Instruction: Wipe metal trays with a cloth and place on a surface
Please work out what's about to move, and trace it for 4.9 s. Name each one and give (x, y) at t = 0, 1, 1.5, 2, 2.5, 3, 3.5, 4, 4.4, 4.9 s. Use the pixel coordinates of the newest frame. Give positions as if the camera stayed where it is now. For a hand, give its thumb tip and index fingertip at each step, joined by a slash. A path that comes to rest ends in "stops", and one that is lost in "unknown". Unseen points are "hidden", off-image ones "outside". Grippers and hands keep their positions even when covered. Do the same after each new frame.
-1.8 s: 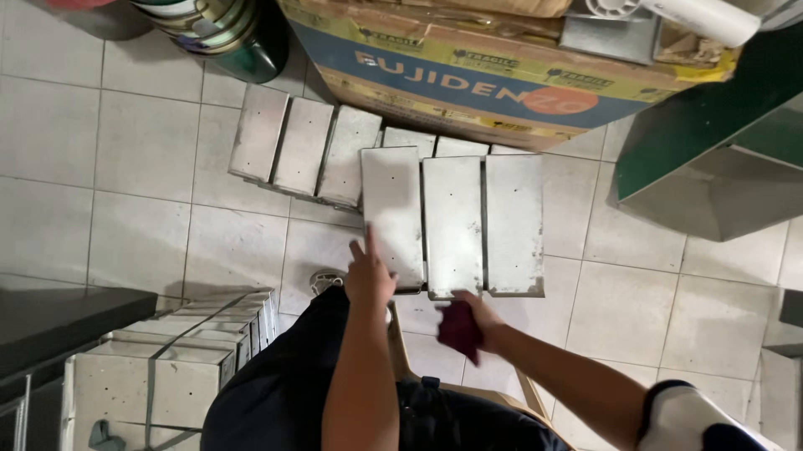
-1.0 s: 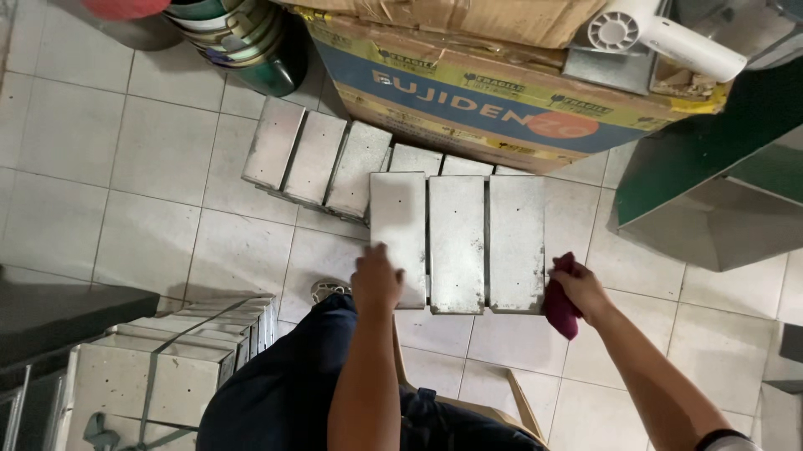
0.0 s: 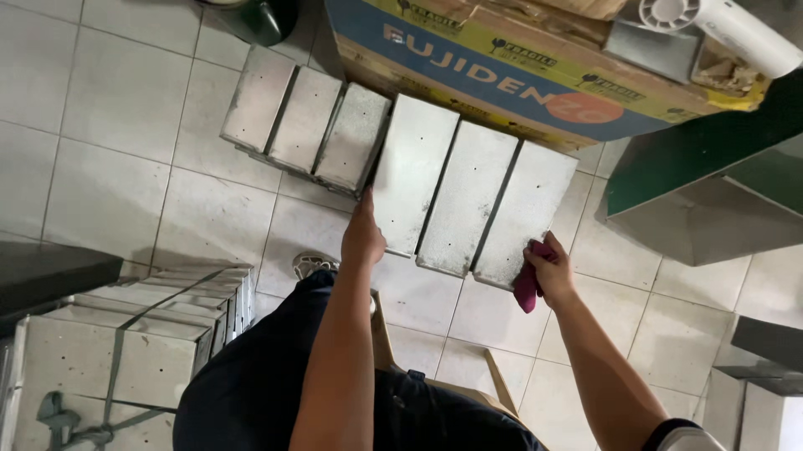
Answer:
maroon cloth: (529, 278) (524, 279) (528, 279) (531, 279) (488, 242) outside (10, 411) outside outside outside
three-section metal tray: (468, 198) (463, 193) (465, 194) (465, 194) (321, 265) stops
left hand: (374, 230)/(367, 192) (390, 245)/(366, 210) (405, 237)/(414, 230) (410, 246)/(419, 242) (124, 349)/(107, 283) outside outside outside outside outside
right hand: (524, 251)/(545, 232) (516, 249)/(530, 246) (519, 247)/(533, 246) (514, 249)/(536, 246) (465, 246)/(470, 186) outside outside outside outside outside

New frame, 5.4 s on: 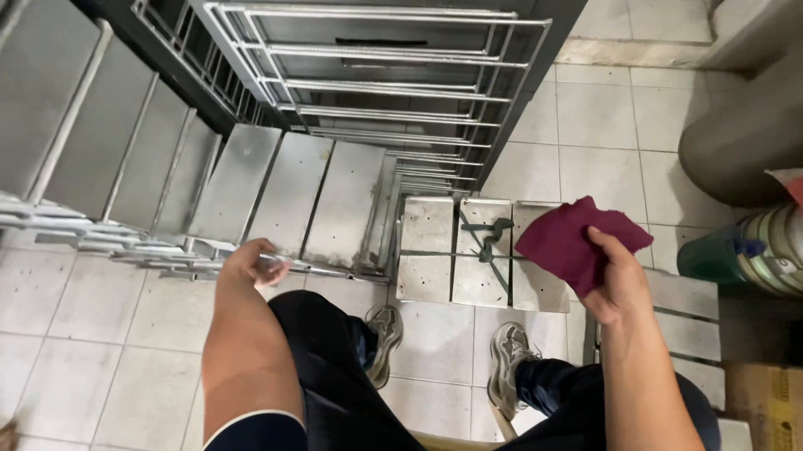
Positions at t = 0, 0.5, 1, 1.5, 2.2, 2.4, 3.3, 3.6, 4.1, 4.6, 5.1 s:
maroon cloth: (577, 243) (560, 238) (613, 236) (667, 246) (508, 264) (562, 229) (544, 196) (435, 243) (391, 183) (388, 164) (444, 192)
three-section metal tray: (291, 197) (288, 192) (294, 172) (427, 180) (464, 216) (464, 217) (466, 221) (476, 215) (490, 205) (486, 210) (482, 217)
left hand: (274, 252)/(278, 257) (263, 237)/(259, 235) (269, 224)/(265, 217) (396, 249)/(394, 251) (422, 268)/(420, 264) (374, 211)/(320, 168) (399, 203)/(361, 181) (367, 196)/(362, 186) (382, 244)/(360, 200) (396, 240)/(370, 204) (392, 246)/(366, 198)
right hand: (588, 221)/(586, 226) (565, 209)/(561, 214) (634, 216)/(625, 215) (683, 240)/(685, 237) (511, 287)/(501, 267) (547, 264)/(563, 221) (522, 241)/(522, 196) (453, 279)/(430, 241) (401, 224)/(384, 200) (399, 205)/(380, 177) (448, 232)/(429, 203)

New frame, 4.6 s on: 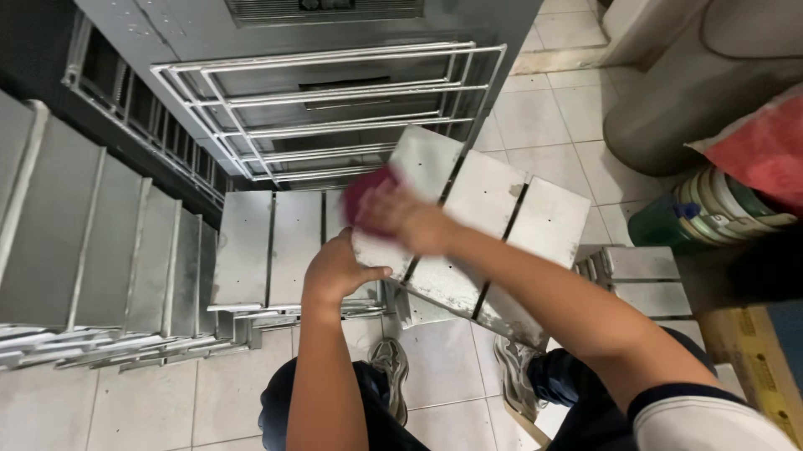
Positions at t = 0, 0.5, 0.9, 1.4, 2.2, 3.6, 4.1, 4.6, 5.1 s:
maroon cloth: (371, 199) (434, 216) (502, 226) (507, 219) (456, 285) (454, 288) (506, 310) (421, 266) (401, 216)
left hand: (399, 274)/(361, 242) (396, 281)/(355, 236) (403, 280)/(359, 235) (399, 287)/(359, 230) (402, 284)/(360, 227) (403, 287)/(358, 231) (406, 285)/(359, 226) (405, 295)/(367, 224) (399, 283)/(346, 219)
right hand: (391, 238)/(366, 213) (448, 255)/(422, 229) (501, 273)/(483, 250) (499, 263)/(482, 238) (475, 326)/(445, 295) (478, 316)/(454, 319) (519, 343)/(508, 338) (423, 291)/(402, 277) (395, 235)/(380, 213)

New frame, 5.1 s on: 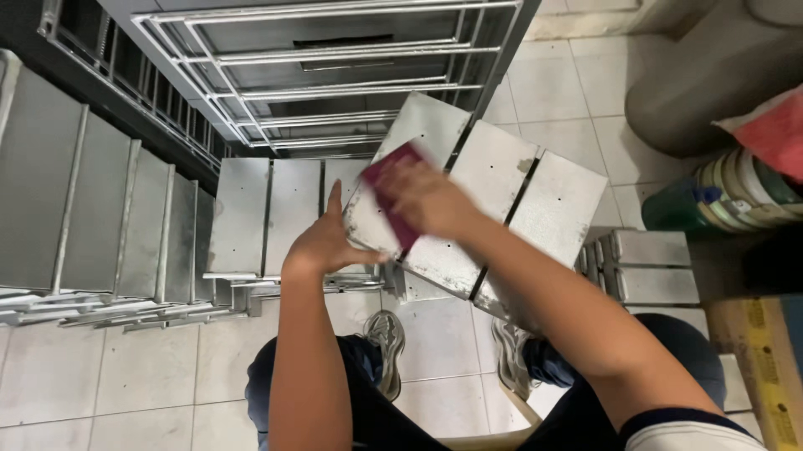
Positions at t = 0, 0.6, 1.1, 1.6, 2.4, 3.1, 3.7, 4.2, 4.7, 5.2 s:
maroon cloth: (399, 192) (539, 200) (593, 186) (724, 142) (801, 144) (433, 186) (698, 115) (620, 97) (639, 100) (605, 98)
three-section metal tray: (474, 207) (468, 222) (467, 225) (516, 192) (507, 196) (542, 200) (525, 204) stops
left hand: (392, 260)/(342, 192) (403, 262)/(361, 200) (390, 192)/(358, 199) (402, 240)/(369, 171) (417, 241)/(362, 171) (446, 242)/(405, 167) (447, 240)/(395, 158) (436, 237)/(388, 159) stops
right hand: (392, 210)/(377, 187) (524, 222)/(533, 182) (597, 186)/(599, 186) (728, 168)/(745, 140) (769, 172)/(787, 148) (463, 220)/(438, 194) (721, 106)/(720, 128) (683, 64)/(621, 70) (715, 43)/(643, 62) (695, 48)/(623, 58)

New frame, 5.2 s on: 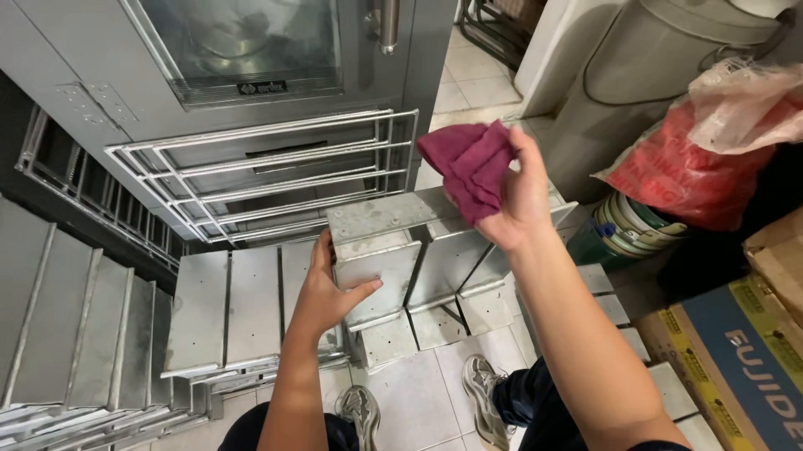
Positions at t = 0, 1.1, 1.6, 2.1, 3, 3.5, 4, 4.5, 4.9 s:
maroon cloth: (470, 167) (497, 140) (399, 207) (603, 168) (392, 220) (590, 154) (539, 256) (546, 196) (517, 207)
left hand: (381, 288)/(330, 231) (381, 287)/(330, 230) (379, 293)/(331, 232) (383, 286)/(327, 230) (388, 288)/(338, 229) (385, 294)/(334, 235) (372, 283)/(333, 241) (364, 286)/(358, 277) (375, 283)/(350, 265)
right hand: (511, 132)/(475, 141) (487, 150)/(483, 145) (435, 231)/(422, 212) (611, 149)/(610, 167) (426, 232)/(392, 222) (609, 160)/(606, 156) (543, 228)/(539, 233) (567, 212)/(551, 206) (498, 227)/(486, 204)

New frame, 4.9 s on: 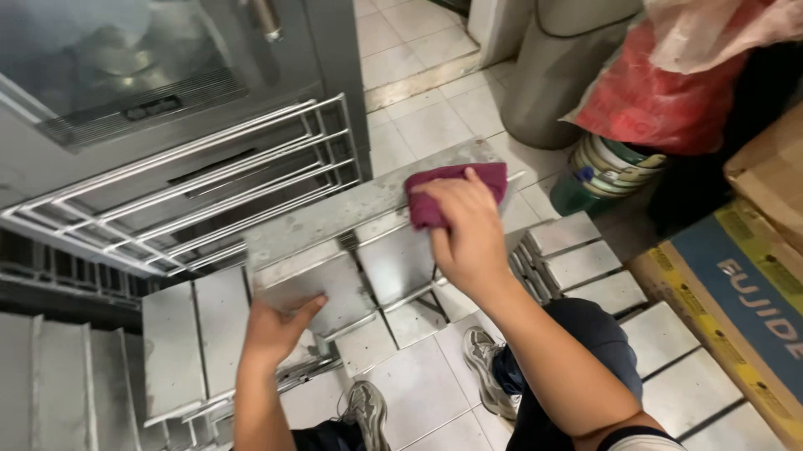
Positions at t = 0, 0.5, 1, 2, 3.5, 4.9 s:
maroon cloth: (452, 190) (431, 195) (298, 253) (509, 153) (400, 313) (347, 265)
three-section metal tray: (389, 247) (398, 243) (402, 235) (393, 239) (312, 297) (308, 310)
left hand: (328, 296)/(303, 278) (333, 299)/(270, 247) (329, 299)/(272, 246) (313, 290)/(274, 254) (234, 277)/(232, 253) (224, 296)/(222, 264)
right hand: (436, 216)/(417, 194) (439, 221)/(426, 197) (334, 280)/(303, 259) (501, 179)/(489, 180) (416, 326)/(393, 301) (359, 287)/(343, 263)

